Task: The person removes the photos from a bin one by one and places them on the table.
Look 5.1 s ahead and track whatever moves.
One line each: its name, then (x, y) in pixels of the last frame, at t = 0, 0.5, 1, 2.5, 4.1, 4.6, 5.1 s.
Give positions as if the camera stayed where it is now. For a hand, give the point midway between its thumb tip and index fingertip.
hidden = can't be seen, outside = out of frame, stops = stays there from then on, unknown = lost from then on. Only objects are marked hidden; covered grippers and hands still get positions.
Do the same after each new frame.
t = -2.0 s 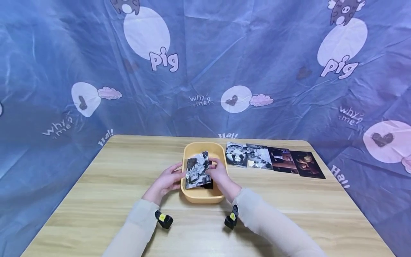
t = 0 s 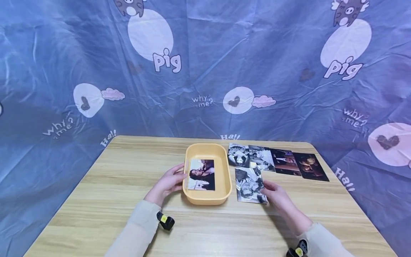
color photo of a woman with white background: (201, 175) (201, 175) (201, 175) (204, 171) hidden hidden (280, 189)
right hand: (267, 188) (262, 168) (227, 162) (216, 167) unknown

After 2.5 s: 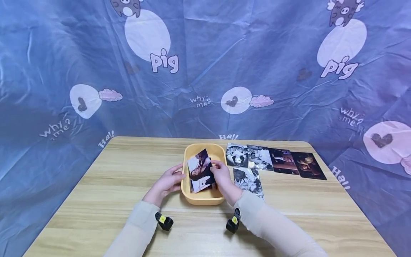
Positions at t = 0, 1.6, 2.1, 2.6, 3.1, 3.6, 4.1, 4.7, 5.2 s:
color photo of a woman with white background: (201, 171) hidden hidden (277, 187) stops

